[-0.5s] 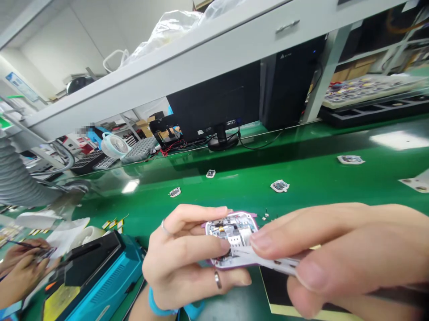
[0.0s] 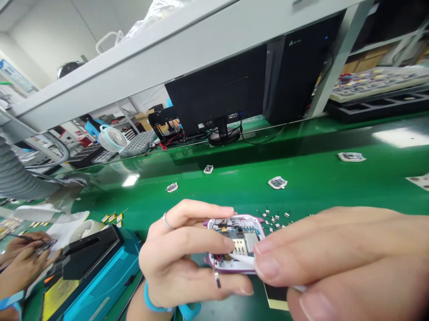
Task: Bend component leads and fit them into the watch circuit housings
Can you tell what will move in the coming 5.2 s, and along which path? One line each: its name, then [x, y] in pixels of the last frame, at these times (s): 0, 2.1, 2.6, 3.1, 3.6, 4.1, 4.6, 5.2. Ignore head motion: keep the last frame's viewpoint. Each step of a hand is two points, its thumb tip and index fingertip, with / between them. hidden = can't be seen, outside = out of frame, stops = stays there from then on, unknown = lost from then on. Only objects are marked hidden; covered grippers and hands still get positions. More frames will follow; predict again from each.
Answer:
pink watch circuit housing: [235, 243] [140, 157] [184, 180] [182, 181] [174, 184] stops
white watch circuit housing: [208, 169] [208, 169] [208, 169] [232, 168] [240, 187] [257, 215] [248, 218] [238, 224]
left hand: [255, 292]/[233, 248] [143, 162]/[137, 166] [189, 177]/[186, 174] [197, 168]/[195, 165] [243, 196]/[232, 138] [255, 237]/[259, 230] [253, 246]/[244, 267] [254, 275]/[245, 285]

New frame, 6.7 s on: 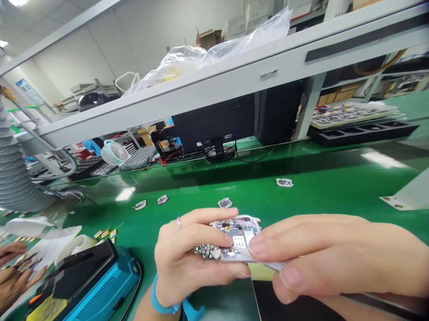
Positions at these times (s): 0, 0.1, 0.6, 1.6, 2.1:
white watch circuit housing: [237, 236] [236, 235] [239, 249] [234, 234] [231, 230]
white-tipped metal tweezers: hidden hidden [290, 288] [275, 263] [269, 253]
left hand: [249, 276]/[232, 245] [249, 274]/[232, 245] [252, 296]/[228, 244] [244, 277]/[229, 240] [242, 267]/[228, 241]

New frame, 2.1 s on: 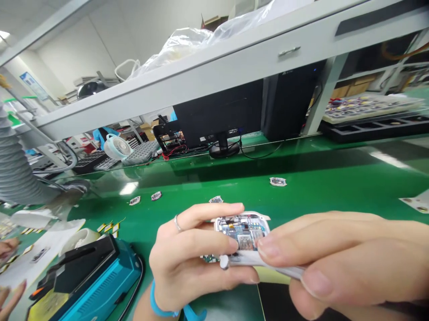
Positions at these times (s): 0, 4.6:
white watch circuit housing: [242, 235] [231, 238]
white-tipped metal tweezers: [298, 273] [290, 276]
left hand: [256, 281]/[239, 249] [238, 272]/[222, 272]

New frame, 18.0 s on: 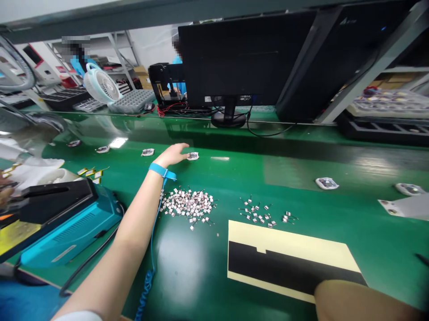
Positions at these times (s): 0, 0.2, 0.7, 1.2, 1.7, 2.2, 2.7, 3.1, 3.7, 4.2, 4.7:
white-tipped metal tweezers: hidden hidden hidden [238, 250] [238, 258] [257, 239] [251, 279] [239, 281] [234, 279] [240, 266] [266, 222]
small component with wire leads: hidden hidden hidden [239, 205] [237, 215] [242, 227] [241, 227] [243, 228] [245, 229] [243, 224] [246, 227]
left hand: [189, 155]/[190, 146] [207, 158]/[211, 154] [212, 196]/[219, 197] [240, 209]/[240, 204] [231, 215]/[239, 218] [243, 226]/[243, 226] [237, 224]/[246, 231] [241, 241]/[247, 244] [240, 230]/[250, 233] [242, 226]/[244, 223] [245, 232]/[245, 230]

